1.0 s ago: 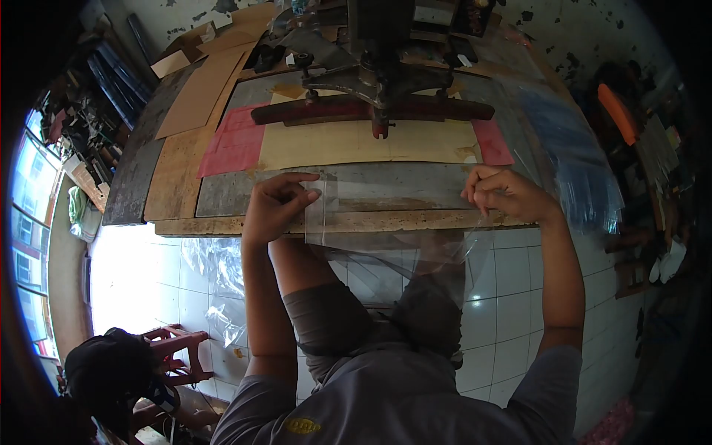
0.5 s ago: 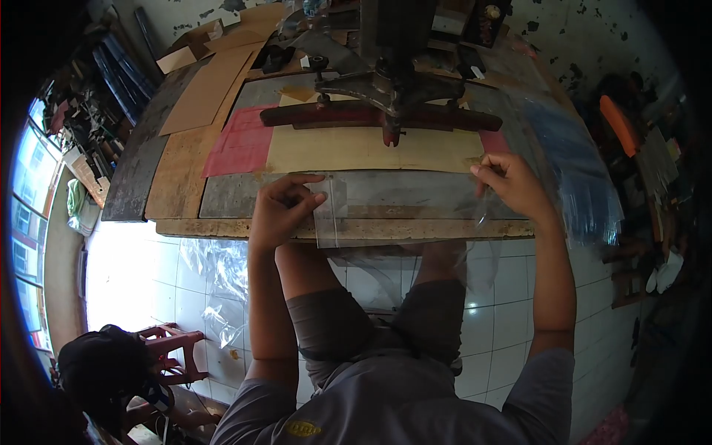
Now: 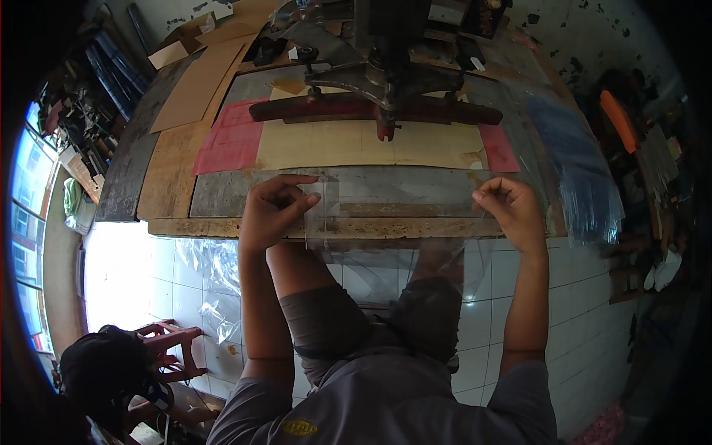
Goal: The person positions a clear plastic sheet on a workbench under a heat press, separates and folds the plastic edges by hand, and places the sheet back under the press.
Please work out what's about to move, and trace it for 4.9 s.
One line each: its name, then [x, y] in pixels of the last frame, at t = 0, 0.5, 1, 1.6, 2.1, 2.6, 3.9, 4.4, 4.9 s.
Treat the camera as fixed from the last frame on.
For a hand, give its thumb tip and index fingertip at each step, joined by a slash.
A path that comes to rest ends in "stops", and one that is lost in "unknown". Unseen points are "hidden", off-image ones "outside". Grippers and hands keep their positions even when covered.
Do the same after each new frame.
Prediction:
right hand: [476, 194]/[479, 198] [480, 196]/[482, 192] [492, 205]/[489, 189] [491, 193]/[492, 181] [477, 188]/[479, 179] [478, 187]/[480, 179] [483, 188]/[488, 179] [485, 190]/[493, 185] [486, 192]/[494, 189]

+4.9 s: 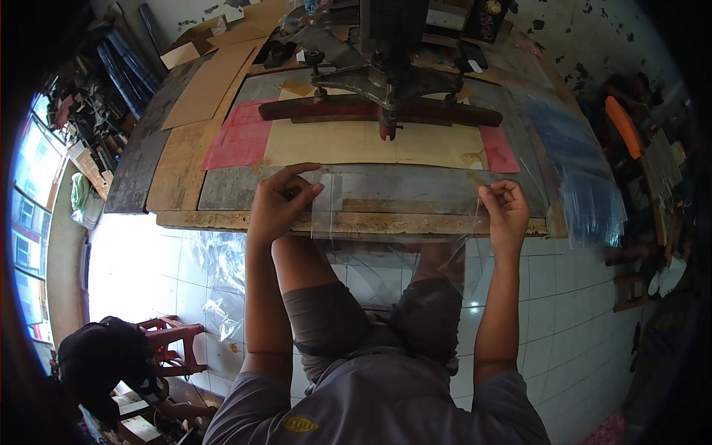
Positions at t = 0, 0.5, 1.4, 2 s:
clear plastic sheet: [400, 226] [397, 217] [396, 197] [400, 176]
left hand: [318, 189]/[315, 167] [320, 155]/[317, 148] [324, 141]/[329, 127] [336, 166]/[329, 130]
right hand: [484, 189]/[492, 187] [462, 148]/[467, 143] [457, 134]/[455, 130] [459, 139]/[455, 132]

